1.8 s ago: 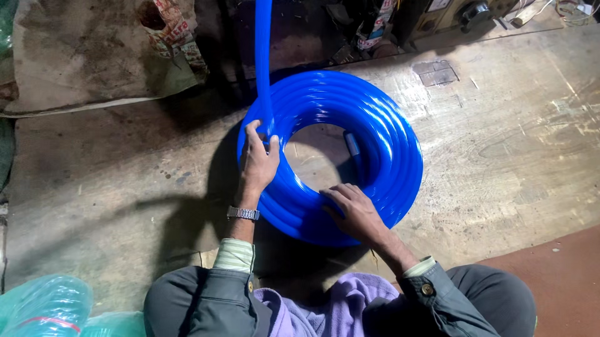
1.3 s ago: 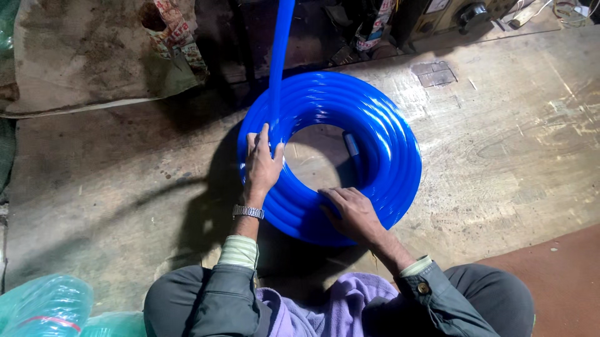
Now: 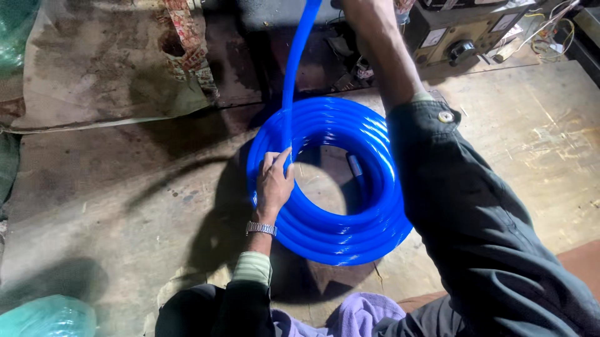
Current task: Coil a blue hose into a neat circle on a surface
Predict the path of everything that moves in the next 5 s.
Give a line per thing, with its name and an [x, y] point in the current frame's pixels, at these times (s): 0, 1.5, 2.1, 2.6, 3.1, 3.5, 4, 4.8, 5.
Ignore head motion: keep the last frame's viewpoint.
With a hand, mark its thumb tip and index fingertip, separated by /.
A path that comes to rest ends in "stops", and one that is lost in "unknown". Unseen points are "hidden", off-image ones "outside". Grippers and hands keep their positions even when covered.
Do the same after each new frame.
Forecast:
blue hose: [328, 131] [331, 136] [330, 136] [330, 135] [332, 135] [336, 136] [344, 138] [358, 138] [382, 148]
left hand: [291, 166]/[289, 148] [287, 166]/[289, 152] [287, 166]/[290, 152] [287, 167]/[289, 152] [286, 167]/[288, 152] [290, 173]/[287, 155] [292, 177]/[287, 161] [439, 92]/[389, 60] [457, 106]/[418, 74]
right hand: [338, 7]/[333, 2] [409, 107]/[431, 101] [403, 125]/[422, 119] [399, 137]/[416, 131] [393, 147]/[409, 143] [394, 155]/[411, 153] [394, 165]/[412, 156] [390, 190]/[401, 181] [392, 191]/[400, 184]

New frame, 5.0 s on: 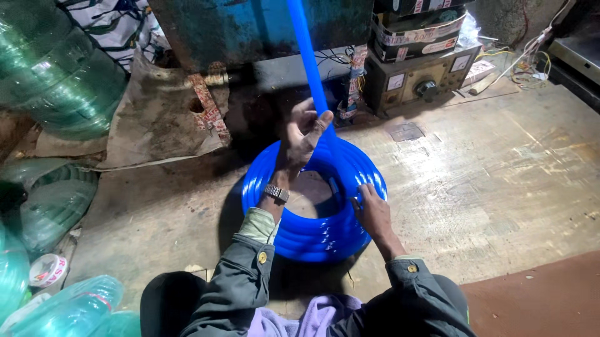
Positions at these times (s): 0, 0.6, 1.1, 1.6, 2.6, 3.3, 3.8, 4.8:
left hand: [332, 116]/[318, 102] [312, 148]/[321, 141] [304, 169]/[318, 167] [302, 186]/[314, 184] [302, 191]/[302, 211] [287, 199]/[306, 218] [282, 203]/[294, 215] [262, 182]/[262, 192]
right hand: [351, 199]/[357, 192] [356, 201]/[361, 188] [372, 188]/[371, 187] [355, 194]/[370, 188] [357, 197]/[365, 186] [357, 201]/[364, 188] [356, 203]/[365, 189] [323, 235]/[329, 226]

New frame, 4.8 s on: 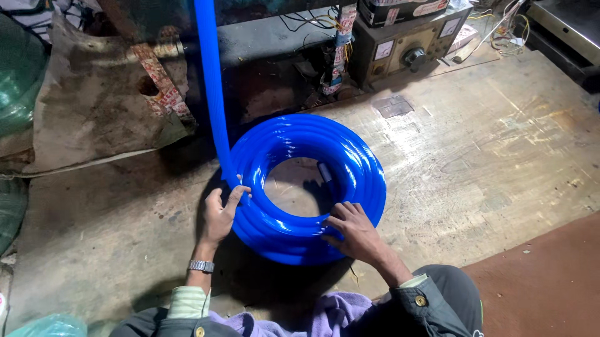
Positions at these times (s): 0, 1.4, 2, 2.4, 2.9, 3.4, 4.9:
blue hose: [302, 145] [295, 147] [293, 146] [293, 146] [292, 145] [280, 144] [291, 144]
left hand: [246, 186]/[246, 197] [249, 182]/[234, 179] [249, 184]/[233, 171] [250, 186]/[238, 171] [249, 185]/[245, 169] stops
right hand: [322, 239]/[328, 228] [310, 236]/[306, 229] [304, 235]/[299, 230] [295, 231]/[299, 229] [241, 48]/[246, 26] [276, 25]/[283, 17] [347, 87]/[351, 83]

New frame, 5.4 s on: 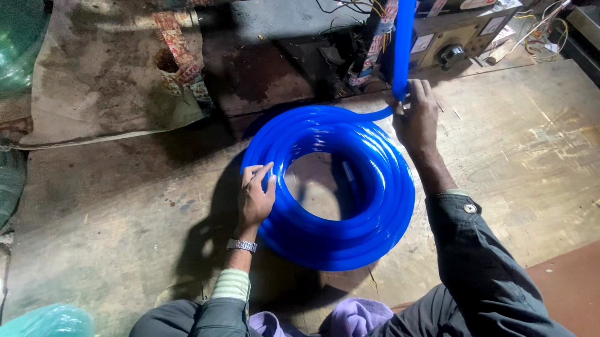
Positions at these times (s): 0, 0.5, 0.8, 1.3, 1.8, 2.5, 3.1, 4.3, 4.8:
blue hose: [325, 139] [326, 138] [327, 139] [328, 139] [329, 140] [329, 141] [359, 151] [356, 156] [347, 152]
left hand: [273, 177]/[274, 164] [272, 176]/[272, 163] [272, 176]/[272, 164] [272, 176]/[273, 164] [274, 178]/[273, 166] [307, 140]/[303, 128] [428, 65]/[409, 35] [400, 166]/[406, 146] [378, 190]/[391, 177]
right hand: [393, 97]/[403, 88] [389, 112]/[401, 108] [389, 121]/[404, 116] [389, 136]/[401, 129] [393, 142]/[402, 134] [388, 174]/[400, 157] [385, 185]/[391, 167] [396, 190]/[394, 166] [394, 177]/[402, 171]

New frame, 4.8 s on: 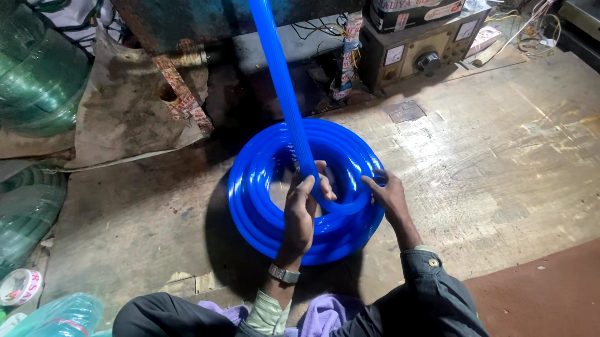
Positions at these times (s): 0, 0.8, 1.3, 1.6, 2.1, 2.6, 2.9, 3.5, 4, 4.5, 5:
blue hose: [306, 152] [305, 150] [306, 150] [304, 150] [303, 150] [301, 151] [300, 151] [297, 152] [286, 150] stops
left hand: [309, 175]/[325, 165] [320, 191]/[328, 204] [319, 199]/[325, 221] [314, 204]/[320, 223] [303, 214]/[314, 234] [295, 220]/[308, 239] [295, 225]/[308, 241] [249, 182]/[246, 179] [230, 191]/[237, 187] [237, 186]/[245, 185] [241, 187]/[241, 194]
right hand: [362, 174]/[375, 170] [366, 176]/[373, 168] [364, 182]/[369, 171] [368, 188]/[367, 173] [367, 203]/[370, 179] [356, 210]/[368, 190] [343, 226]/[365, 201] [337, 223]/[354, 202] [313, 240]/[323, 234] [312, 243]/[321, 233] [306, 248]/[309, 242]

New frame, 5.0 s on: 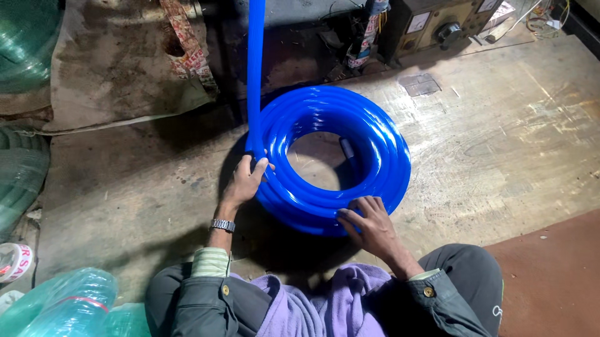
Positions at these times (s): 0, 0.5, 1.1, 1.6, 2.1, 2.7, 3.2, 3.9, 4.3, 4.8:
left hand: [270, 156]/[264, 164] [267, 157]/[256, 156] [267, 158]/[250, 148] [268, 160]/[250, 140] [270, 161]/[257, 140] [269, 160]/[264, 141] stops
right hand: [339, 220]/[340, 214] [334, 221]/[328, 208] [335, 221]/[323, 209] [335, 222]/[322, 211] [332, 218]/[321, 210] [300, 94]/[303, 82] outside outside [360, 11]/outside [392, 21]/[397, 7]

